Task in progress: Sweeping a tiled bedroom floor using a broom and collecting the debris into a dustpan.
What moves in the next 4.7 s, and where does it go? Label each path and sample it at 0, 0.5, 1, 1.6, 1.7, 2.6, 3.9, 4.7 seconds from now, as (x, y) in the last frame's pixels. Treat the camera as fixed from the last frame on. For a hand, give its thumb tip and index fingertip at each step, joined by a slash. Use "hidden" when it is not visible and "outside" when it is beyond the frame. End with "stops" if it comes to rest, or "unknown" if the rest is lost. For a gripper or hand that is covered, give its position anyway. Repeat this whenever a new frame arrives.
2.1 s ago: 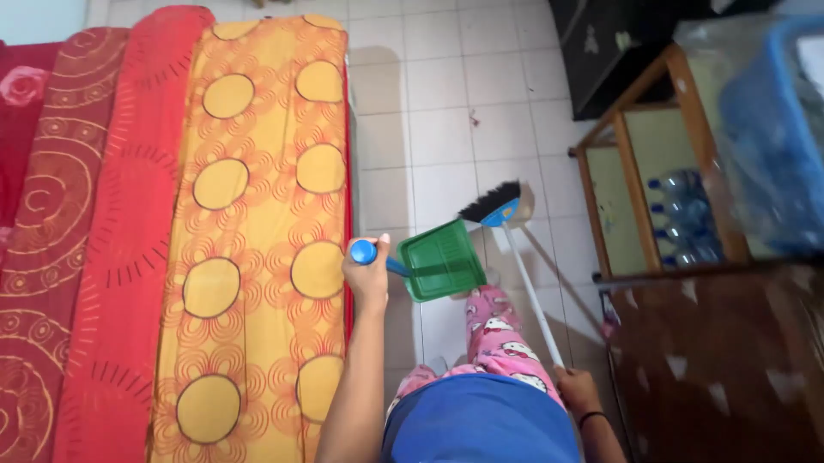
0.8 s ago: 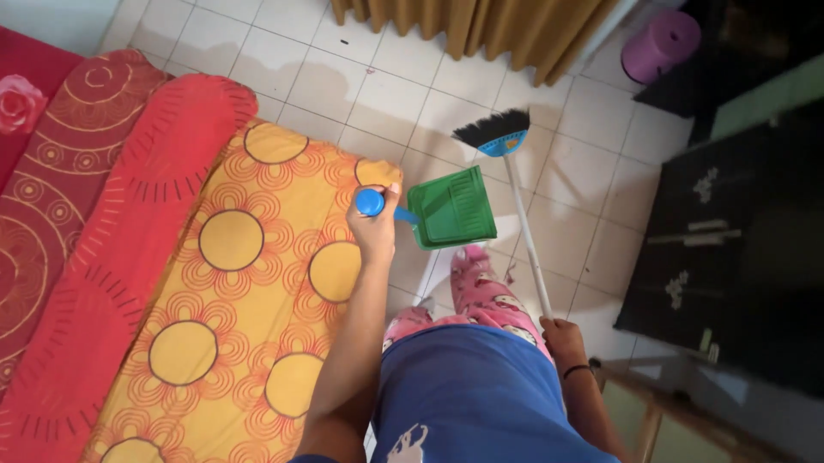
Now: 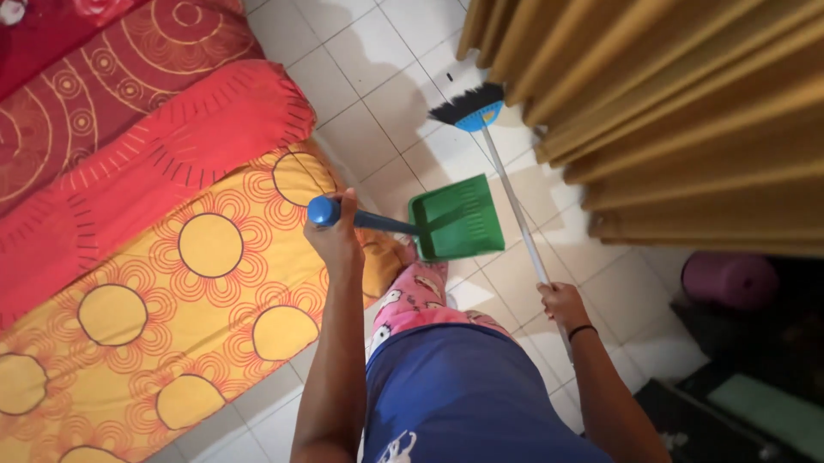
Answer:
broom with black bristles, blue head and white handle: (480, 120) (407, 13) outside outside outside outside outside outside
green dustpan with long blue handle: (453, 221) (368, 41) outside outside outside outside outside outside
left hand: (356, 191)/(345, 199) (310, 33)/(301, 40) outside outside outside outside outside outside
right hand: (540, 286)/(540, 294) (509, 160)/(512, 174) (482, 62)/(492, 79) outside outside outside outside outside/(376, 1)

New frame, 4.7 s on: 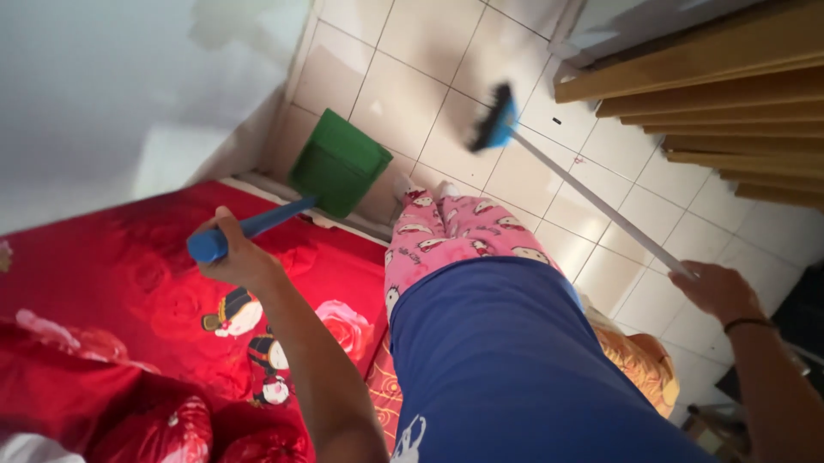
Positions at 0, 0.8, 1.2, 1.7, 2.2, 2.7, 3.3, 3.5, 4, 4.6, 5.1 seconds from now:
broom with black bristles, blue head and white handle: (503, 123) (419, 117) (571, 160) outside (463, 11) (586, 92) outside outside outside (590, 94) outside
green dustpan with long blue handle: (339, 166) (364, 161) (355, 156) (364, 132) (363, 43) outside outside outside outside outside outside
left hand: (218, 212)/(224, 226) (224, 187)/(224, 201) (211, 167)/(210, 177) (222, 132)/(223, 145) outside/(189, 7) outside outside outside outside outside outside
right hand: (672, 273)/(683, 265) (527, 227)/(534, 227) (649, 283)/(655, 293) (526, 179)/(526, 170) (539, 163)/(535, 175) (654, 277)/(639, 292) (450, 10)/(456, 19) outside (545, 86)/(540, 100) (517, 247)/(508, 259) (485, 95)/(482, 112)

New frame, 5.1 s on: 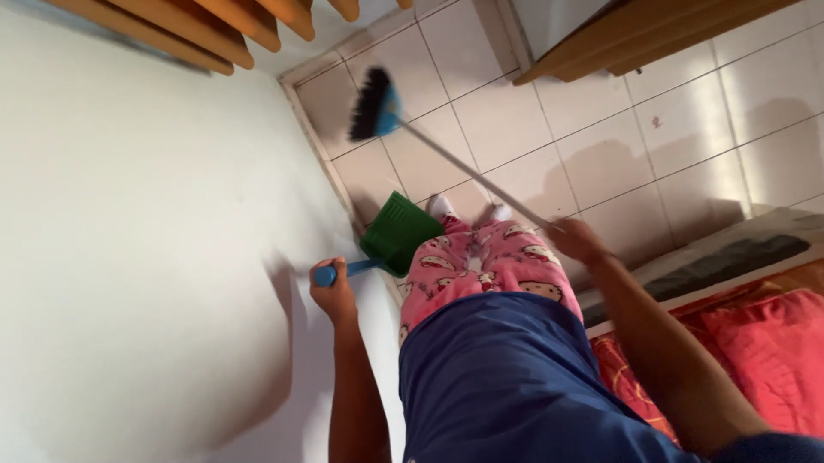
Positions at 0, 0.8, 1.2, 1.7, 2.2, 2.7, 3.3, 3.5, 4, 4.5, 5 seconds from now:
broom with black bristles, blue head and white handle: (390, 116) (591, 138) (684, 170) (549, 281) (701, 176) (563, 311) (505, 345) (582, 310) outside (683, 228) (728, 155)
green dustpan with long blue handle: (398, 235) (419, 237) (449, 218) (501, 217) (525, 189) (501, 170) (626, 193) (624, 191) (573, 159) (621, 140) (629, 121)
left hand: (342, 260)/(334, 263) (347, 234)/(338, 236) (381, 207)/(371, 206) (458, 163)/(450, 158) (454, 131)/(445, 125) (507, 100)/(502, 89) (601, 118)/(609, 104) (593, 102)/(594, 89) (556, 91)/(551, 81) (592, 86)/(586, 74) (589, 75)/(585, 59)
right hand: (545, 226)/(550, 227) (681, 270)/(684, 278) (629, 381)/(622, 383) (479, 407)/(469, 409) (596, 266)/(586, 273) (428, 443)/(400, 459) (413, 411)/(395, 417) (482, 400)/(459, 407) (716, 263)/(701, 265) (590, 382)/(576, 376) (628, 267)/(608, 273)

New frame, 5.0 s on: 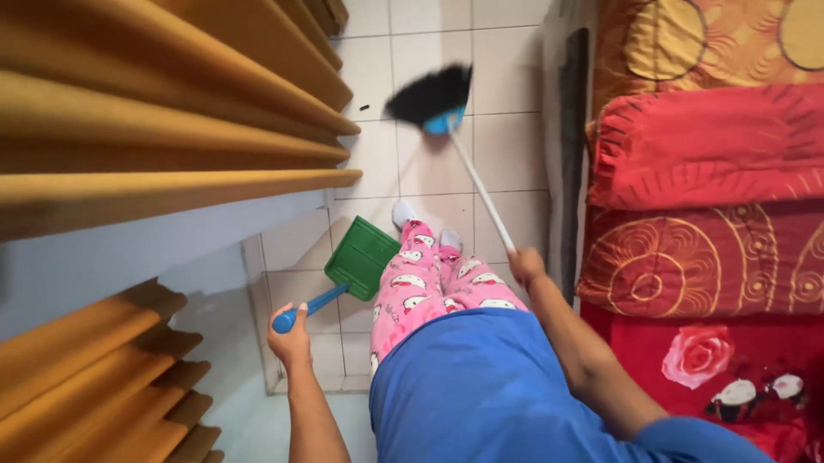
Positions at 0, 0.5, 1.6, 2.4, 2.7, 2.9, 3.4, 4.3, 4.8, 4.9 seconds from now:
broom with black bristles, blue head and white handle: (445, 122) outside outside (304, 31) (361, 2) outside outside outside (491, 5) (507, 86)
green dustpan with long blue handle: (360, 260) (343, 261) (356, 187) (370, 156) (376, 152) (377, 150) (380, 143) (383, 170) (406, 195) (406, 198)
left hand: (306, 306)/(293, 306) (302, 279)/(288, 280) (322, 215)/(309, 215) (335, 194)/(321, 196) (339, 186)/(323, 188) (338, 179)/(323, 181) (336, 181)/(324, 186) (329, 216)/(318, 221) (333, 219)/(323, 219) (338, 216)/(327, 214)
right hand: (508, 250)/(508, 264) (517, 152)/(518, 171) outside (455, 61)/(463, 67) (513, 18)/(522, 24) outside outside outside (664, 201)/(667, 219) (651, 301)/(652, 318)

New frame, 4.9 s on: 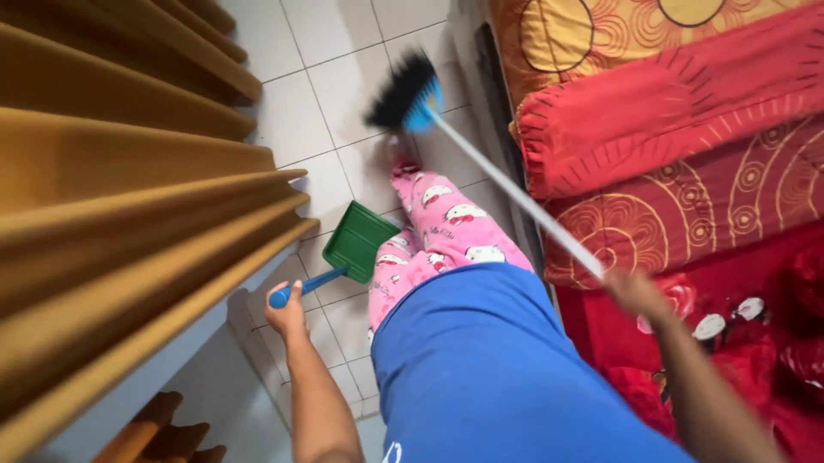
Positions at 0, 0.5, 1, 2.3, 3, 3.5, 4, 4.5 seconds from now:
broom with black bristles, blue head and white handle: (424, 108) (453, 145) (480, 179) (405, 349) (375, 281) (399, 180) (368, 429) (271, 435)
green dustpan with long blue handle: (358, 244) (366, 230) (366, 247) (484, 376) (514, 385) (474, 405) (463, 414) (451, 433)
left hand: (297, 283)/(287, 284) (315, 235)/(302, 229) (287, 276)/(274, 274) (500, 452)/(500, 462) (539, 458)/outside outside (488, 459)/outside outside
right hand: (606, 277)/(611, 293) (602, 454)/outside (540, 313)/(538, 328) (502, 210)/(508, 206) (493, 185)/(501, 172) (587, 153)/(596, 133) (439, 296)/(425, 302) (339, 348)/(339, 338)

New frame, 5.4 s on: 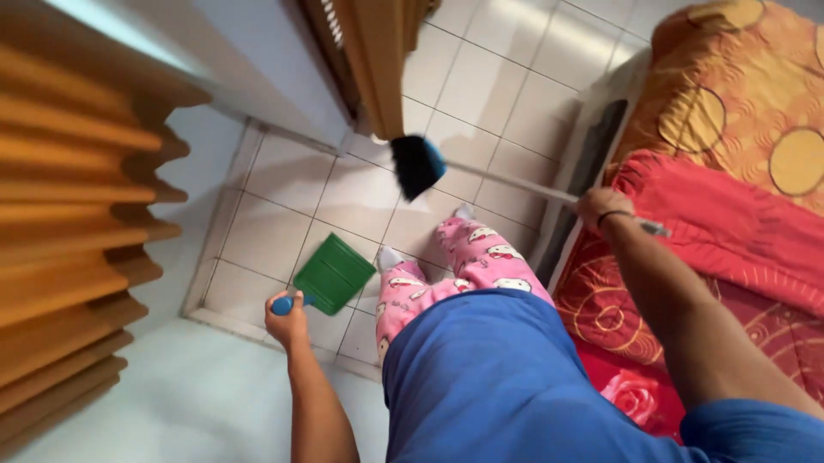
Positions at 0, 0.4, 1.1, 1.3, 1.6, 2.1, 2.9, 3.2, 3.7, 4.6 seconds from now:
broom with black bristles, blue head and white handle: (435, 159) (588, 38) (472, 36) (484, 33) outside outside outside outside outside outside
green dustpan with long blue handle: (332, 275) (393, 214) (479, 104) (486, 85) (477, 69) (481, 23) outside outside outside outside
left hand: (300, 292)/(286, 293) (343, 246)/(329, 246) (440, 107)/(428, 102) (440, 89)/(429, 83) (429, 57)/(418, 52) (438, 8)/outside outside outside outside outside
right hand: (589, 206)/(591, 207) (627, 157)/(633, 168) (580, 146)/(578, 154) (591, 128)/(589, 139) (680, 100)/(683, 115) (703, 45)/(696, 62) outside outside outside outside

